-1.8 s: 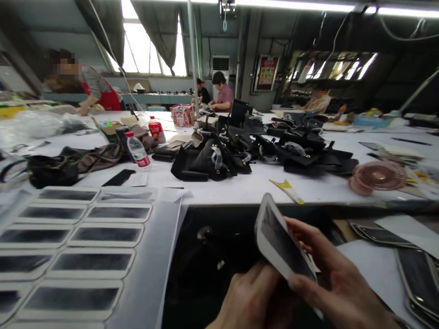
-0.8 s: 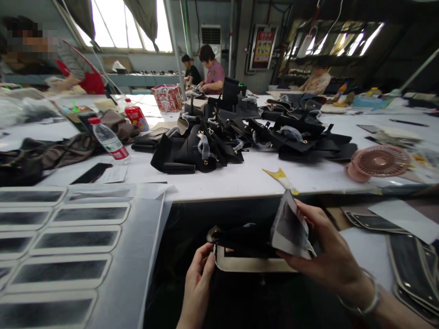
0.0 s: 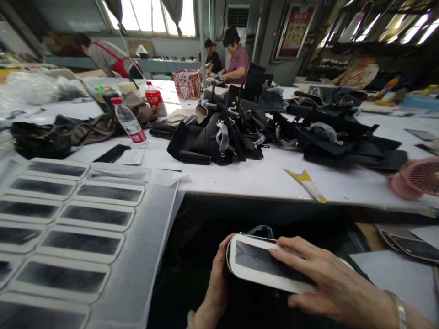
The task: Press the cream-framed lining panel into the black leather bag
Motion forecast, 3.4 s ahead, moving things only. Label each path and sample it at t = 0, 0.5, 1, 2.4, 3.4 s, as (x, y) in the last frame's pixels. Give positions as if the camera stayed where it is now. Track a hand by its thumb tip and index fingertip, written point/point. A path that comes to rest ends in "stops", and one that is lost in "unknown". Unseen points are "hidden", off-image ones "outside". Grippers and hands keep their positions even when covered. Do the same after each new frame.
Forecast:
cream-framed lining panel: (287, 269) (287, 262) (288, 262) (284, 258) (293, 263)
black leather bag: (271, 297) (273, 291) (274, 293) (270, 288) (276, 282)
right hand: (294, 295)/(270, 251) (288, 292)/(269, 246) (286, 270)/(274, 241) (270, 260)/(255, 256) (255, 261)/(235, 252)

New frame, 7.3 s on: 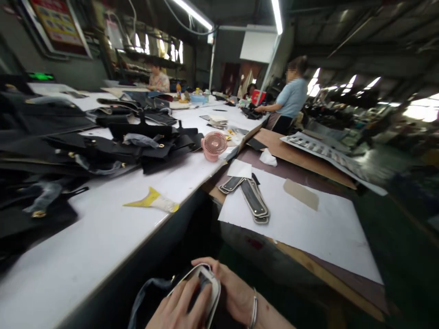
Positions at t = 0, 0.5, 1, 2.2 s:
cream-framed lining panel: (197, 302) (203, 288) (191, 312) outside
black leather bag: (182, 297) (195, 281) (176, 315) outside
right hand: (212, 264)/(193, 265) (211, 279)/(212, 290) (209, 274)/(219, 287) (208, 255)/(199, 273)

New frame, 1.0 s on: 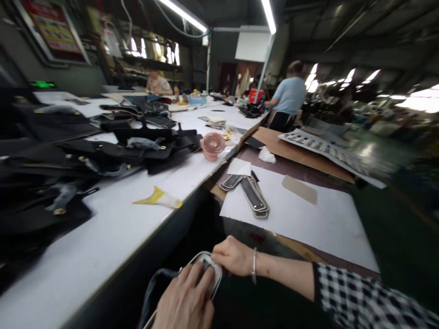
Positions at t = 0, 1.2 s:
cream-framed lining panel: (197, 292) (179, 325)
black leather bag: (184, 294) (170, 326)
left hand: (198, 297)/(214, 276) (207, 293)/(219, 272)
right hand: (211, 260)/(221, 271) (210, 244)/(203, 261)

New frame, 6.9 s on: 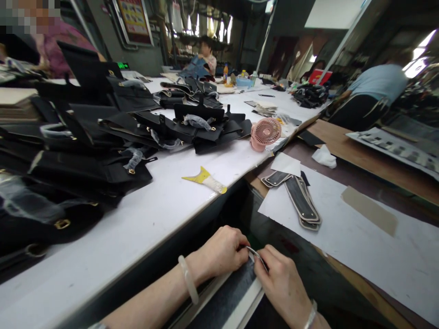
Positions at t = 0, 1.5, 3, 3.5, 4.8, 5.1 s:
cream-framed lining panel: (225, 302) (240, 278) (228, 298) hidden (227, 291) outside
black leather bag: (218, 306) (236, 280) (224, 304) hidden (217, 287) outside
left hand: (243, 252)/(251, 254) (242, 250)/(254, 255) (243, 253)/(256, 255) (241, 254)/(255, 260) (158, 290)/(169, 273) outside

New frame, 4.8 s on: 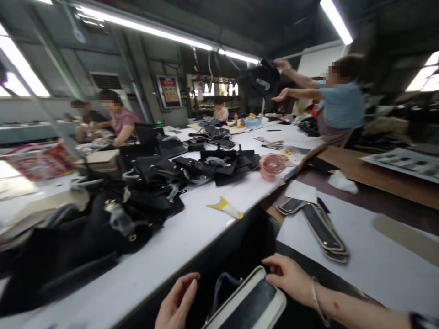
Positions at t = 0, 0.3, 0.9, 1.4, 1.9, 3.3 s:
cream-framed lining panel: (250, 309) outside outside outside outside (241, 324)
black leather bag: (240, 304) outside outside outside outside outside
left hand: (197, 285)/(201, 282) outside outside outside outside outside
right hand: (270, 281)/(260, 270) (241, 325)/outside outside outside outside outside

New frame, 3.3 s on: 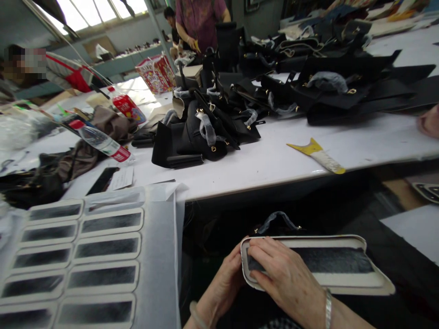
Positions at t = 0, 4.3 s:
black leather bag: (305, 297) (296, 274)
left hand: (243, 253)/(251, 241) (332, 257)/(331, 250)
right hand: (256, 268)/(249, 263) (297, 211)/(297, 214)

